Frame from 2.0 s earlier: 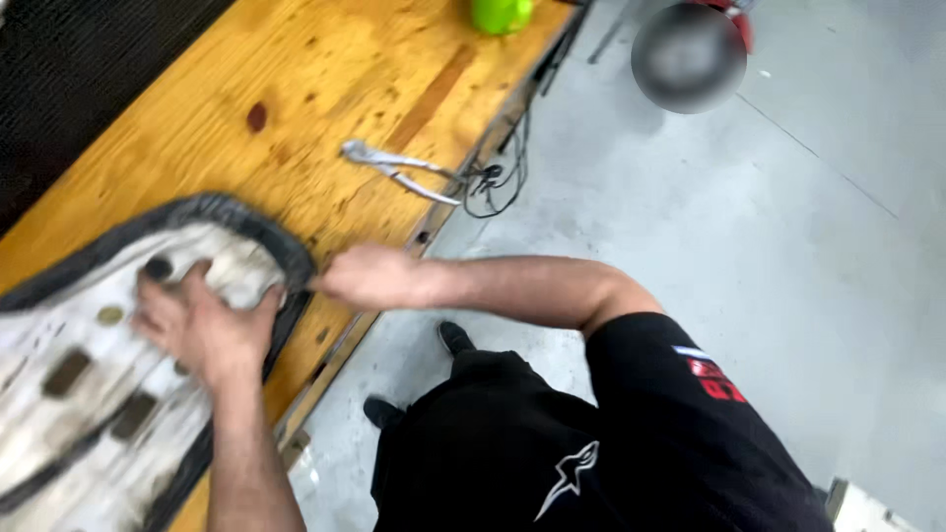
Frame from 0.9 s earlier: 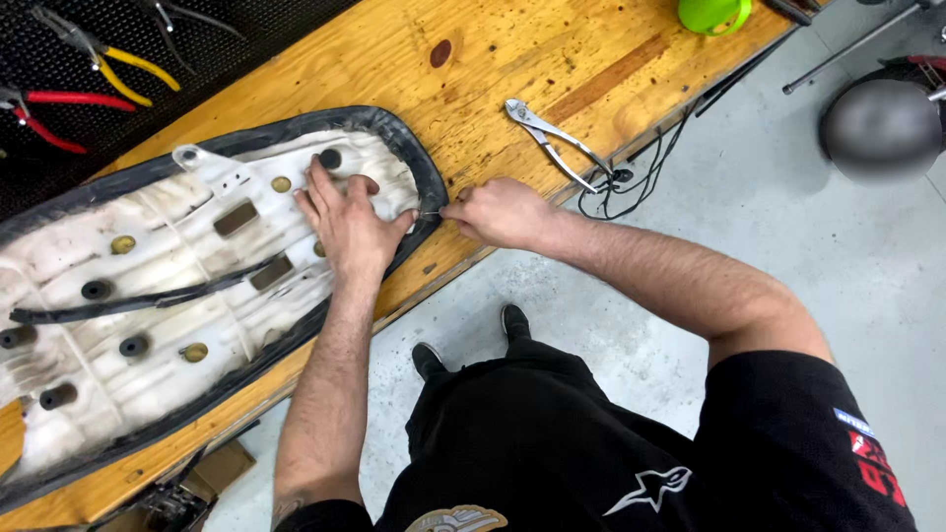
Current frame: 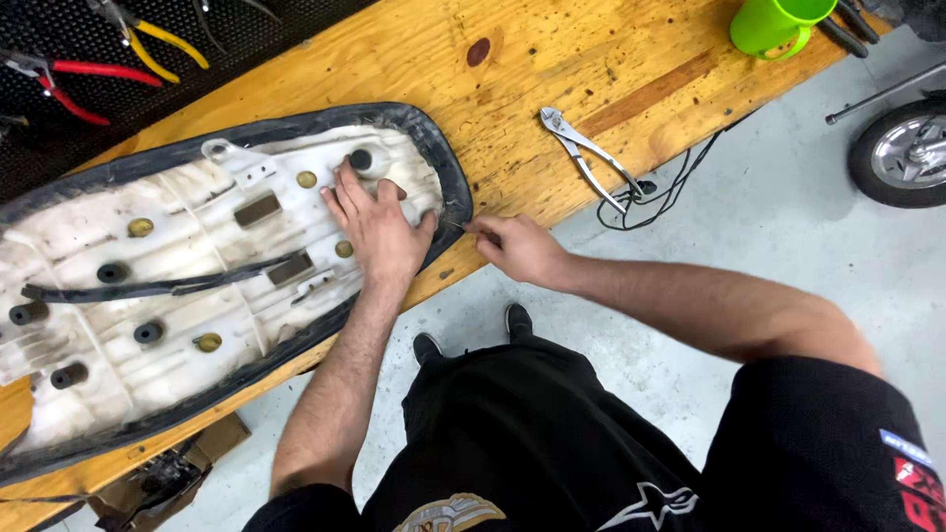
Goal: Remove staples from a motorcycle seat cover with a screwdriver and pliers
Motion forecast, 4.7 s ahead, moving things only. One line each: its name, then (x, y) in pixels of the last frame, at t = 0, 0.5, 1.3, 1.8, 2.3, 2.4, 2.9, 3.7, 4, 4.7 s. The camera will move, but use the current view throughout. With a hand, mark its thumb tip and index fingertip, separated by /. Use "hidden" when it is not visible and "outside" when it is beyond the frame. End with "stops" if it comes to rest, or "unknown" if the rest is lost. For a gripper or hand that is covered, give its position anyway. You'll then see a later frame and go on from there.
motorcycle seat with white base and black cover: (200, 275) (202, 281) (205, 283) (205, 286) (242, 278) (273, 273) (281, 266) (204, 273) (202, 273) (204, 287)
left hand: (429, 218)/(398, 202) (430, 219)/(399, 203) (432, 233)/(398, 203) (439, 219)/(397, 205) (447, 220)/(399, 201) (451, 214)/(399, 201) (453, 211)/(404, 198) (439, 210)/(400, 200) (438, 207)/(397, 201) (450, 207)/(397, 204)
right hand: (479, 238)/(469, 233) (477, 246)/(466, 237) (487, 249)/(471, 240) (472, 254)/(462, 242) (473, 256)/(464, 238) (475, 255)/(462, 240) (477, 255)/(472, 235) (473, 238)/(477, 230) (464, 227)/(467, 238) (475, 246)/(475, 240)

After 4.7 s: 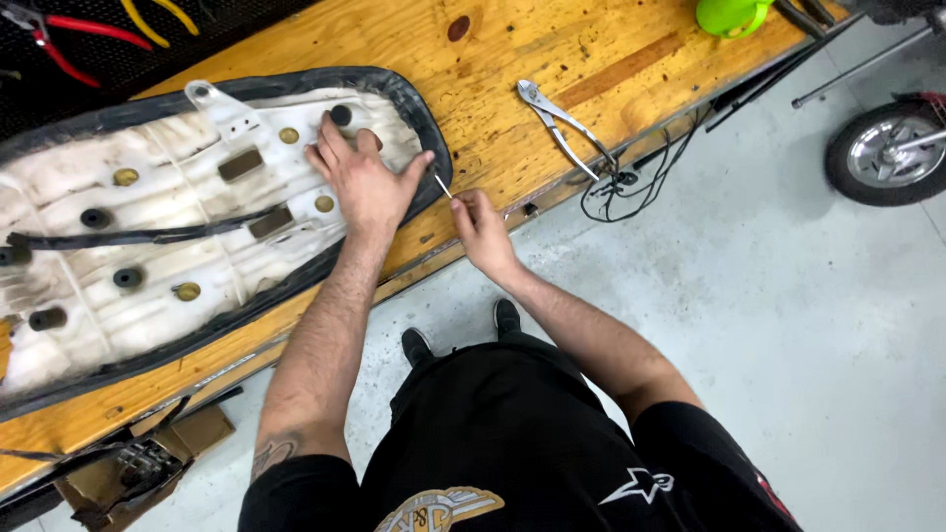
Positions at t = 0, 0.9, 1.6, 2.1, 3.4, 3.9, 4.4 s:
motorcycle seat with white base and black cover: (185, 222) (167, 223) (174, 229) (176, 230) (273, 185) (315, 162) (312, 157)
small screwdriver with orange-tipped handle: (452, 199) (501, 169) (460, 174) (476, 162) stops
left hand: (429, 161)/(376, 154) (446, 164)/(434, 173) (426, 229)/(405, 211) (418, 239)/(422, 234) (413, 187)/(421, 171) (425, 184)/(431, 178) (417, 178)/(413, 174)
right hand: (453, 204)/(454, 200) (499, 178)/(500, 169) (445, 195)/(442, 157) (450, 203)/(451, 197) (423, 193)/(437, 191) (431, 186)/(438, 189) (427, 181)/(442, 190)

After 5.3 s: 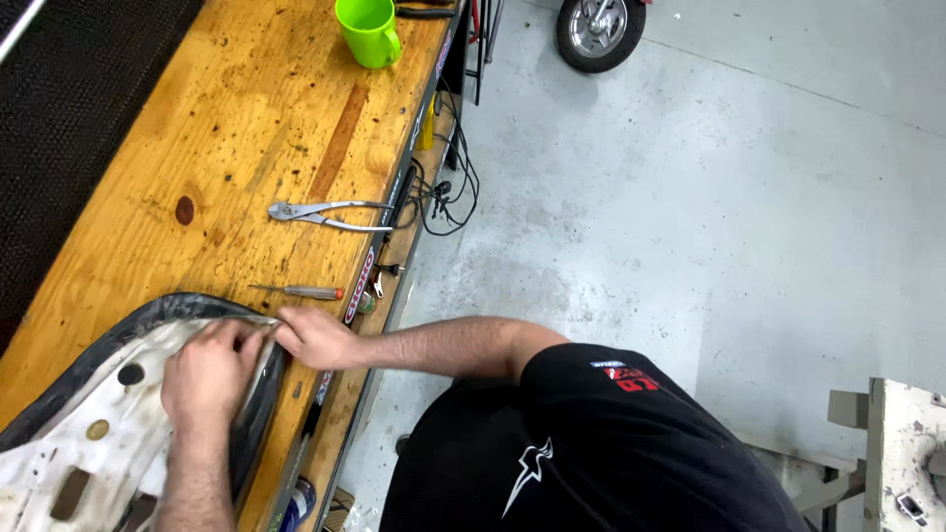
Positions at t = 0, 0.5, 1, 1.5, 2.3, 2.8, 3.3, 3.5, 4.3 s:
motorcycle seat with white base and black cover: (115, 440) (110, 451) (108, 454) (107, 458) (97, 489) outside stops
small screwdriver with orange-tipped handle: (300, 291) (300, 291) (300, 291) (300, 291) (300, 291) (308, 275) (301, 300) (306, 298) (294, 319)
left hand: (261, 333)/(246, 338) (267, 342)/(265, 339) (255, 330)/(252, 321) (267, 339)/(260, 328) (265, 336)/(270, 328) (240, 346)/(246, 303) (285, 360)/(228, 286) (285, 359)/(224, 287) (286, 358)/(238, 297)
right hand: (270, 327)/(282, 338) (281, 338)/(310, 348) (257, 353)/(282, 334) (270, 334)/(281, 329) (271, 323)/(283, 326) (312, 289)/(314, 278) (305, 318)/(295, 307) (306, 317)/(300, 300) (298, 330)/(301, 320)

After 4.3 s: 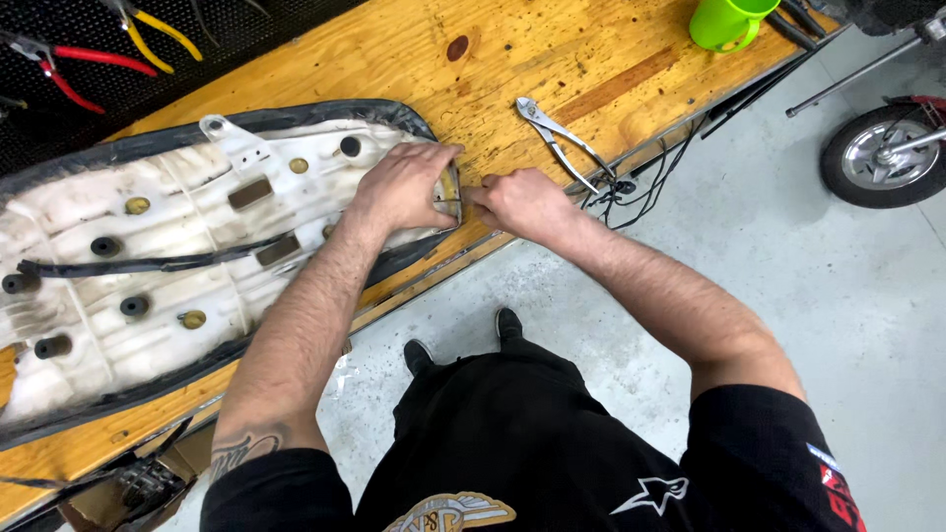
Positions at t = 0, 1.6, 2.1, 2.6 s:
motorcycle seat with white base and black cover: (192, 254) (200, 256) (322, 166) hidden
small screwdriver with orange-tipped handle: (476, 201) (469, 181) (537, 165) hidden
left hand: (452, 226)/(458, 150) (456, 232)/(436, 173) (416, 223)/(389, 172) (774, 247)/(761, 256)
right hand: (479, 213)/(487, 208) (484, 199)/(460, 201) (469, 183)/(457, 155) (740, 298)/(737, 254)

